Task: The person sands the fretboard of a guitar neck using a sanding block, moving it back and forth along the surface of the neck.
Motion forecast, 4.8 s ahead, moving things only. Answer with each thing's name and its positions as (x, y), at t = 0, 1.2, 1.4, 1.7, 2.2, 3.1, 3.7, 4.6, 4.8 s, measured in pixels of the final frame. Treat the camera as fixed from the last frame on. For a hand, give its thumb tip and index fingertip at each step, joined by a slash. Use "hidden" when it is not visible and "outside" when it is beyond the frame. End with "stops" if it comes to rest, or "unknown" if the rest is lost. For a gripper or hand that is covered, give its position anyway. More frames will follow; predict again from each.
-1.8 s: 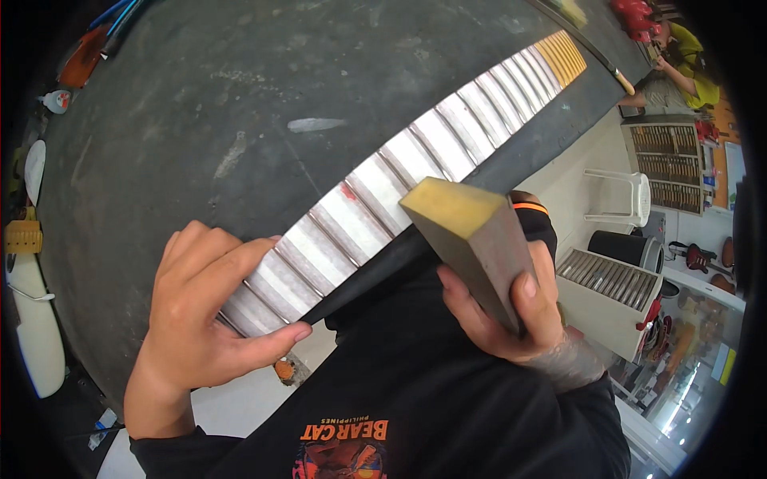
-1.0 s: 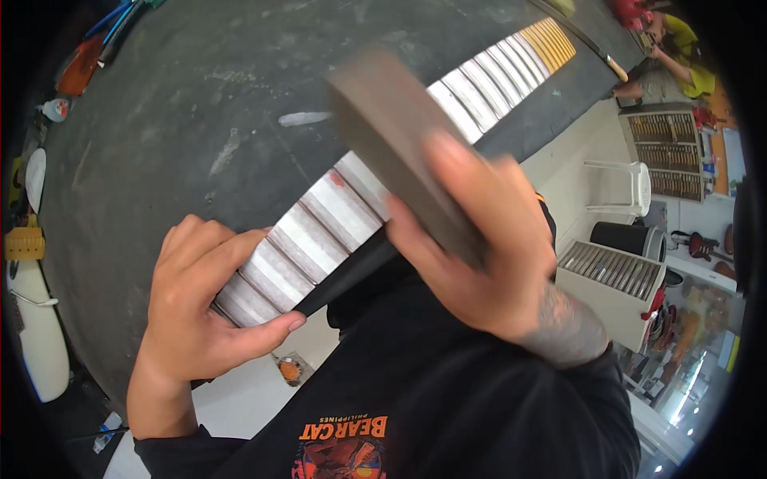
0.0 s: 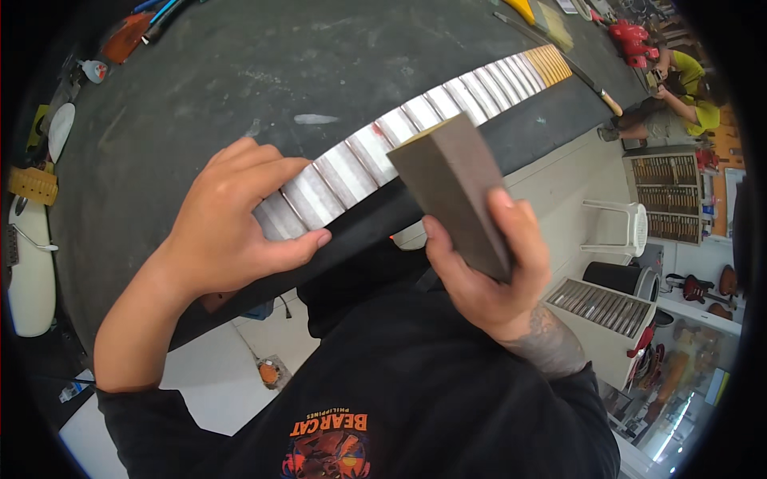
dark sanding block with yellow end: (455, 194) (386, 113) (410, 141) (373, 87) (424, 209) (381, 150) (429, 215) (425, 211) (334, 95)
guitar neck with taped fretboard: (395, 141) (365, 164) (374, 160) (360, 172) (387, 139) (355, 175) (396, 148) (397, 143) (335, 191)
left hand: (303, 239)/(302, 176) (304, 250)/(304, 178) (305, 248)/(304, 176) (303, 252)/(301, 179) (317, 262)/(304, 173) (274, 271)/(247, 218) (279, 276)/(254, 220) (281, 274)/(258, 219) (276, 270)/(249, 217)
right hand: (435, 222)/(493, 186) (394, 160)/(410, 94) (405, 181)/(428, 124) (383, 144)/(395, 74) (410, 241)/(459, 193) (383, 193)/(398, 137) (393, 220)/(428, 174) (395, 206)/(419, 149) (360, 153)/(361, 82)

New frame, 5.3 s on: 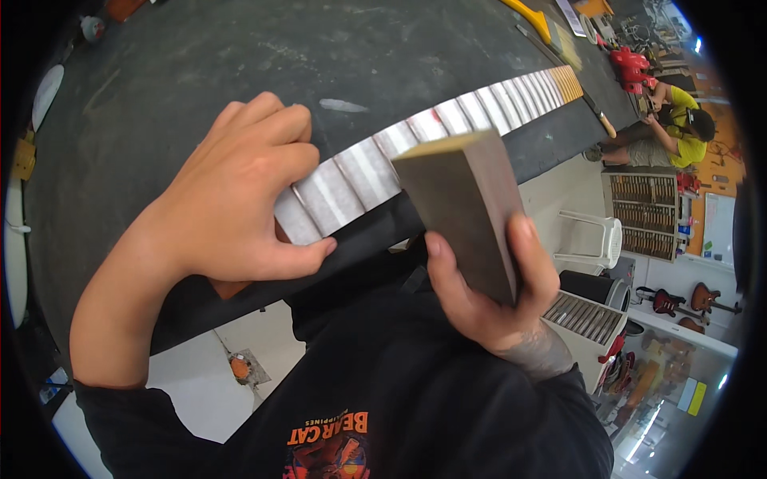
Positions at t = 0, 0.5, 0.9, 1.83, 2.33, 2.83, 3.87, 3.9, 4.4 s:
dark sanding block with yellow end: (465, 212) (452, 203) (403, 136) (440, 202) (458, 232) (456, 247) (427, 252) (422, 249) (407, 229)
guitar neck with taped fretboard: (434, 128) (445, 122) (364, 173) (414, 151) (440, 141) (427, 143) (429, 151) (426, 149) (436, 134)
right hand: (433, 240)/(519, 215) (412, 212)/(472, 166) (397, 187)/(432, 124) (415, 221)/(469, 183) (431, 246)/(491, 222) (418, 270)/(502, 252) (384, 240)/(430, 205) (386, 246)/(437, 215) (379, 235)/(414, 194)

